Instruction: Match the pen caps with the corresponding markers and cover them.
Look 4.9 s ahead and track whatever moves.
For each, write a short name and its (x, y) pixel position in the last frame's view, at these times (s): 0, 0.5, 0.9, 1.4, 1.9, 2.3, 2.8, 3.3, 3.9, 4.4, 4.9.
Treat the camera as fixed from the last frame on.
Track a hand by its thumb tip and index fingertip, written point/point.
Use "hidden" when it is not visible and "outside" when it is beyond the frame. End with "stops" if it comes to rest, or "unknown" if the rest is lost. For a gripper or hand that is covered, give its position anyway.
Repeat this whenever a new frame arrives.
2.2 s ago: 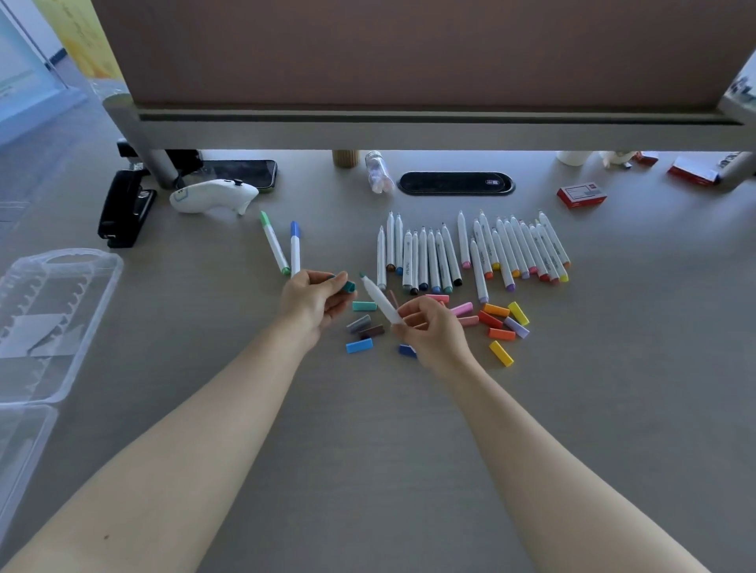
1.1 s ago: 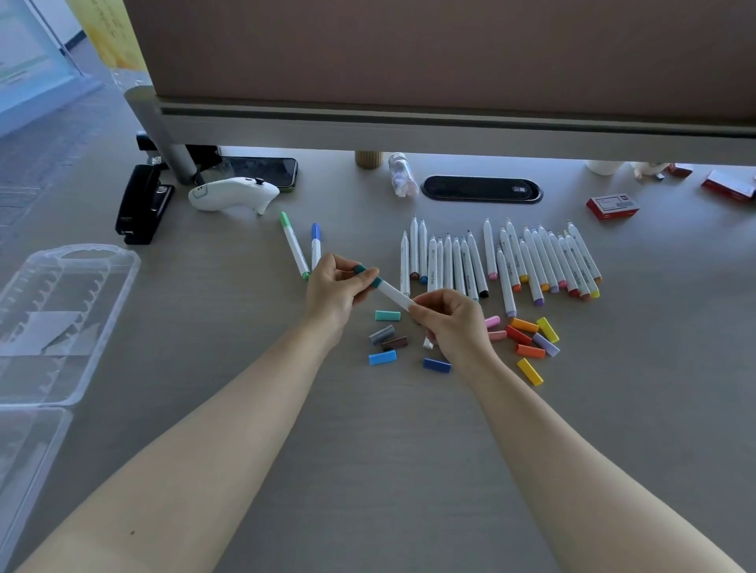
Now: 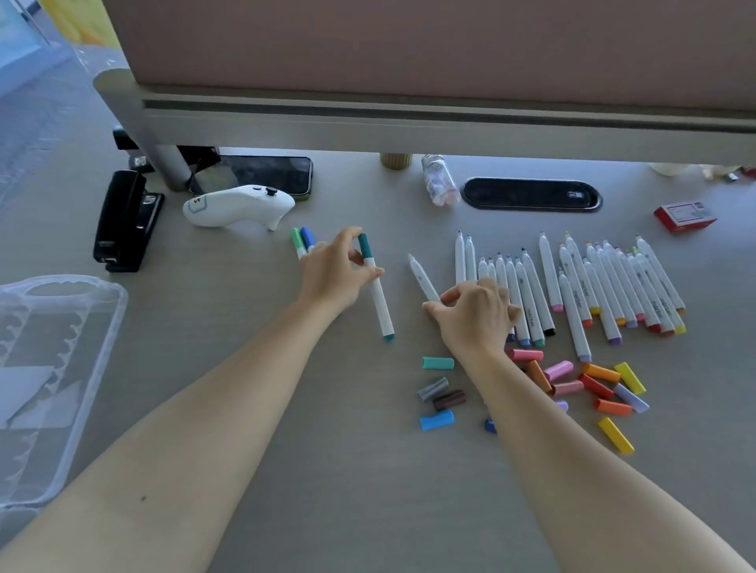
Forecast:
teal marker: (379, 300) (361, 297) (367, 297) (376, 318) stops
dark teal cap: (365, 246) (384, 254) (373, 257) (346, 246) stops
white marker: (424, 280) (443, 267) (447, 283) (502, 306) (574, 355) (555, 343) (496, 338) (449, 319) (391, 306) (384, 306) (387, 328)
white cap: (489, 391) (489, 391) (489, 391) (489, 391) (487, 381) (476, 334) (424, 326) (405, 288) (375, 240) (368, 253) (375, 261)
light brown marker: (459, 259) (459, 259) (459, 259) (459, 259) (459, 259) (459, 259) (459, 259) (459, 259) (459, 259) (434, 262) (470, 248)
left hand: (380, 259)/(358, 225) (362, 262)/(353, 238) (363, 304)/(355, 278) (407, 323)/(400, 298) (495, 394)/(496, 351) (479, 349)/(486, 308) (423, 326)/(434, 324) (392, 281)/(395, 285) (385, 253)/(377, 226) (380, 255)/(364, 230) (375, 264)/(362, 233)
right hand: (430, 294)/(444, 296) (443, 269)/(441, 278) (446, 287)/(448, 296) (501, 310)/(489, 298) (565, 352)/(554, 339) (550, 353)/(547, 340) (507, 336)/(490, 317) (460, 323)/(451, 315) (472, 275)/(478, 269) (446, 278)/(456, 259) (478, 277)/(469, 262)

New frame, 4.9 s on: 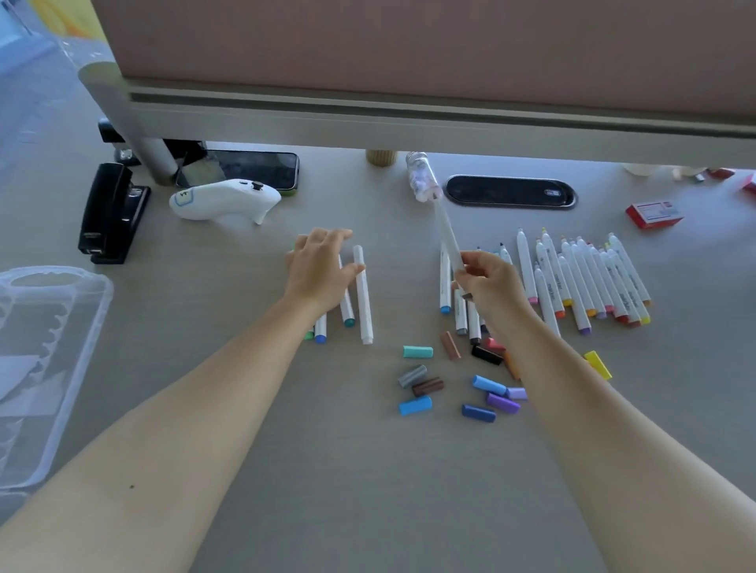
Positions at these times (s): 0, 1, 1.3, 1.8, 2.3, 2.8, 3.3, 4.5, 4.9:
light brown marker: (450, 242) (530, 311) (493, 291) (461, 303) (447, 295) (425, 299) (387, 297) (384, 319) (384, 319)
light brown cap: (450, 346) (442, 316) (420, 291) (410, 285) (408, 272) (385, 242) (375, 242) (367, 266) (367, 266)
sky blue marker: (445, 280) (445, 280) (445, 280) (445, 280) (445, 280) (445, 280) (445, 280) (531, 336) (506, 349)
left hand: (359, 257)/(346, 227) (458, 320)/(447, 304) (418, 305)/(426, 275) (393, 286)/(409, 274) (397, 259)/(397, 258) (399, 246)/(384, 229) (387, 244)/(374, 229) (464, 383)/(459, 354) (427, 413)/(412, 385)
right hand: (457, 270)/(449, 255) (515, 328)/(524, 318) (497, 314)/(499, 303) (485, 304)/(474, 297) (452, 303)/(454, 301) (435, 277)/(423, 285) (433, 273)/(456, 279) (524, 349)/(519, 332) (498, 358)/(494, 340)

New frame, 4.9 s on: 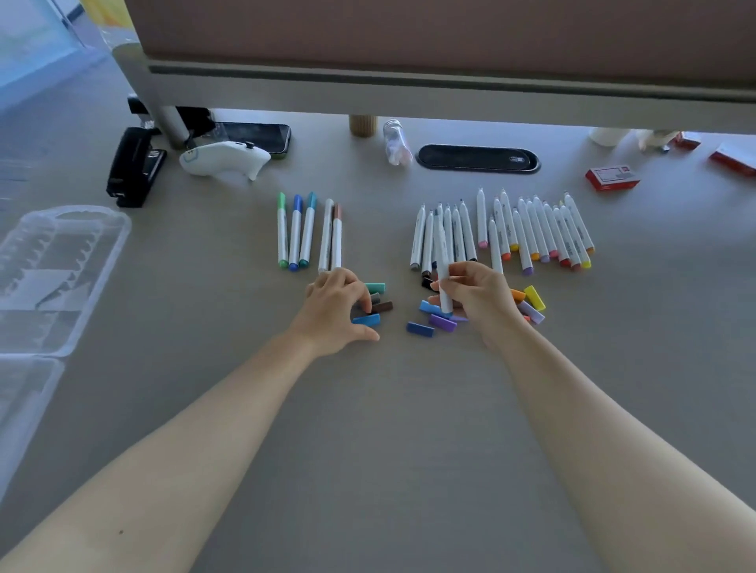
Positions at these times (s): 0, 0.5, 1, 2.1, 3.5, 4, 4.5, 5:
sky blue marker: (443, 272) (492, 261) (548, 268) (486, 257) (407, 244) (395, 255) (378, 232) (363, 234)
sky blue cap: (367, 319) (367, 319) (367, 319) (367, 319) (358, 244) (361, 246) (350, 215) (358, 191)
light blue cap: (430, 308) (430, 308) (435, 309) (414, 268) (409, 312) stops
left hand: (378, 329)/(367, 307) (401, 300)/(393, 281) (438, 301)/(438, 290) (414, 265)/(421, 257) (356, 261)/(346, 250) (353, 249)/(352, 238) (353, 216)/(347, 201) (365, 196)/(357, 175)
right hand: (437, 280)/(439, 270) (486, 273)/(483, 266) (539, 281)/(537, 271) (477, 272)/(470, 263) (432, 260)/(419, 245) (413, 260)/(405, 252) (394, 245)/(393, 240) (418, 225)/(429, 226)

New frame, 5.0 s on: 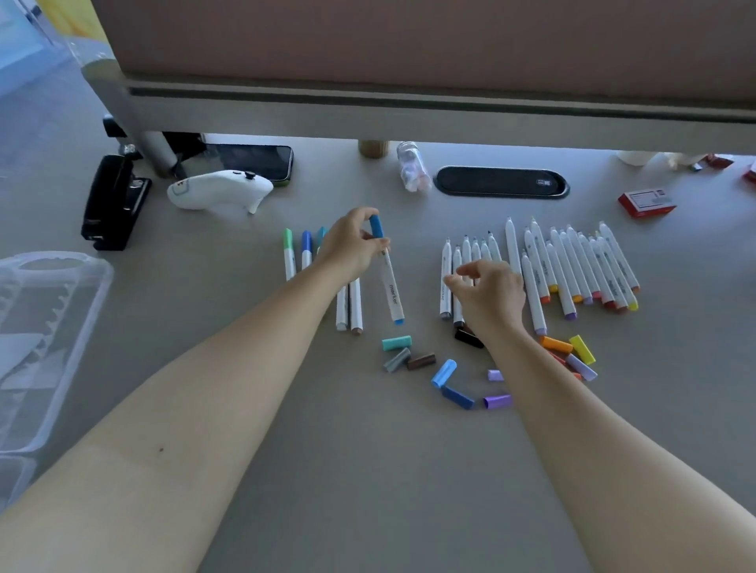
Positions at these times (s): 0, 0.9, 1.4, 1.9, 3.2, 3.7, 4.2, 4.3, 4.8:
sky blue marker: (391, 287) (374, 301) stops
sky blue cap: (377, 227) (364, 238) stops
gray marker: (445, 278) (440, 260) (452, 309) (463, 314) (424, 277) (396, 284) (387, 298) stops
gray cap: (397, 359) (397, 359) (407, 357) (399, 311) (373, 243) (384, 233) (388, 248) stops
dark brown marker: (457, 284) (457, 284) (457, 284) (457, 284) (457, 284) (457, 284) (427, 259) (443, 263) (477, 319)
left hand: (386, 235)/(374, 208) (394, 306)/(385, 296) (401, 351)/(391, 339) (395, 322)/(403, 301) (398, 247)/(377, 236) (399, 238)/(379, 201) (390, 249)/(377, 214) (401, 265)/(390, 235) (432, 369)/(429, 336)
right hand: (448, 267)/(457, 264) (431, 280)/(439, 280) (453, 322)/(450, 307) (483, 317)/(470, 302) (430, 283)/(436, 277) (444, 279)/(466, 285) (429, 279)/(440, 276) (441, 283)/(452, 278) (474, 336)/(478, 321)

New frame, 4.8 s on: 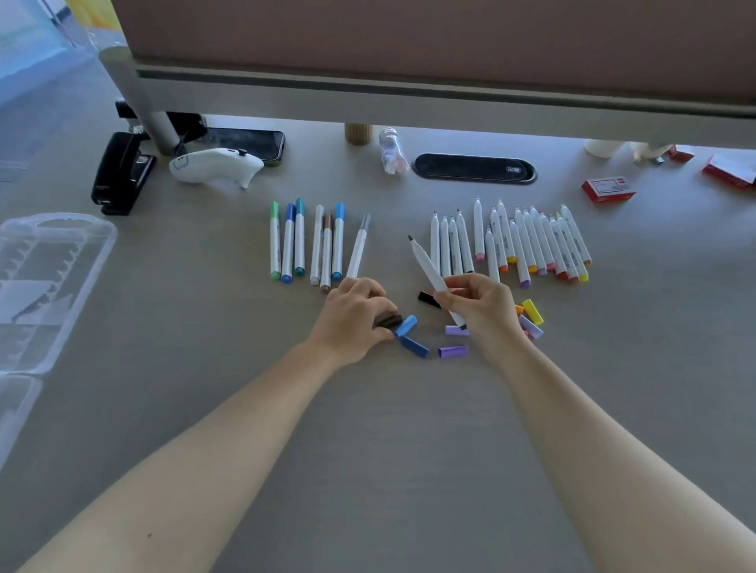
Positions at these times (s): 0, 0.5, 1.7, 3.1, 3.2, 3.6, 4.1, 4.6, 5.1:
dark brown marker: (433, 276) (426, 280) (403, 242) (376, 251) stops
dark brown cap: (389, 320) (383, 277) (373, 230) (376, 220) stops
navy marker: (445, 246) (445, 246) (445, 246) (428, 225) (432, 224) (451, 259) (452, 273) (437, 270) (421, 260)
navy cap: (413, 346) (413, 346) (413, 346) (413, 346) (413, 346) (413, 346) (409, 291) (393, 263) (386, 248)
left hand: (395, 324)/(395, 297) (383, 285)/(386, 272) (369, 230)/(368, 216) (381, 219)/(374, 195) (386, 235)/(380, 208) (408, 334)/(412, 310) (412, 297)/(412, 294) (397, 268)/(399, 260) (386, 246)/(392, 239)
right hand: (431, 292)/(436, 281) (438, 291)/(440, 281) (420, 244)/(413, 241) (429, 235)/(432, 242) (434, 237)/(437, 236) (456, 281)/(452, 272) (484, 284)/(468, 274) (471, 271)/(457, 261) (441, 262)/(431, 259)

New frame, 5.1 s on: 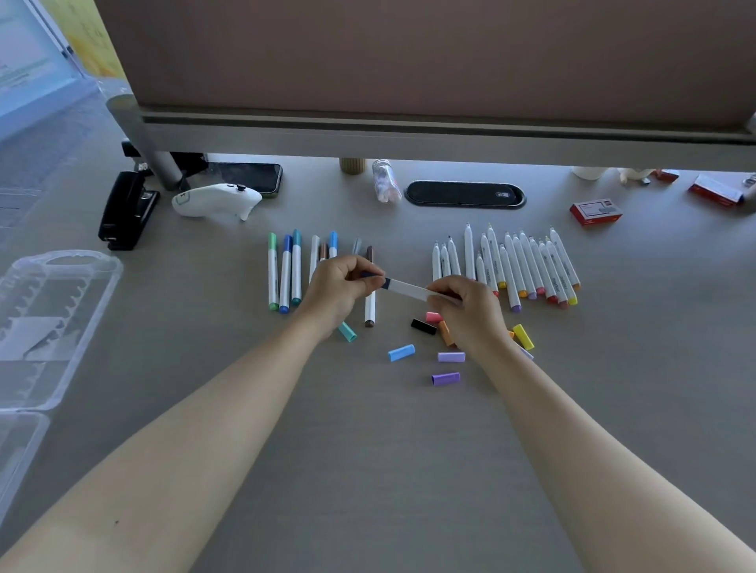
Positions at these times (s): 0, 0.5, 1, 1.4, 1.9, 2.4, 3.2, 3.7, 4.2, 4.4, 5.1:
navy marker: (412, 291) (410, 269) (389, 287) (397, 292) stops
navy cap: (378, 280) (366, 236) (383, 241) (397, 252) stops
light blue marker: (436, 263) (436, 263) (436, 263) (424, 252) (442, 284) (450, 285) (424, 293) (415, 264) (392, 274) (385, 285) (380, 284)
light blue cap: (402, 352) (402, 352) (402, 352) (402, 352) (402, 352) (385, 294) (383, 275) (379, 233) (383, 222) (382, 234) (386, 245)
mint green marker: (445, 261) (445, 261) (445, 261) (445, 261) (445, 261) (445, 261) (445, 261) (445, 261) (445, 261) (445, 261) (411, 250)
left hand: (378, 278)/(383, 271) (386, 236)/(378, 229) (396, 247)/(385, 217) (388, 252)/(380, 226) (413, 354)/(404, 333) (389, 291)/(396, 274) (380, 256)/(367, 262) (392, 234)/(386, 223) (393, 227)/(383, 200) (392, 240)/(383, 215) (369, 291)/(367, 279)
right hand: (431, 293)/(421, 289) (437, 264)/(437, 266) (432, 273)/(445, 282) (425, 267)/(428, 267) (456, 309)/(449, 295) (453, 313)/(455, 296) (443, 304)/(432, 292) (423, 275)/(419, 267) (453, 263)/(456, 258) (443, 272)/(454, 271) (410, 266)/(413, 264)

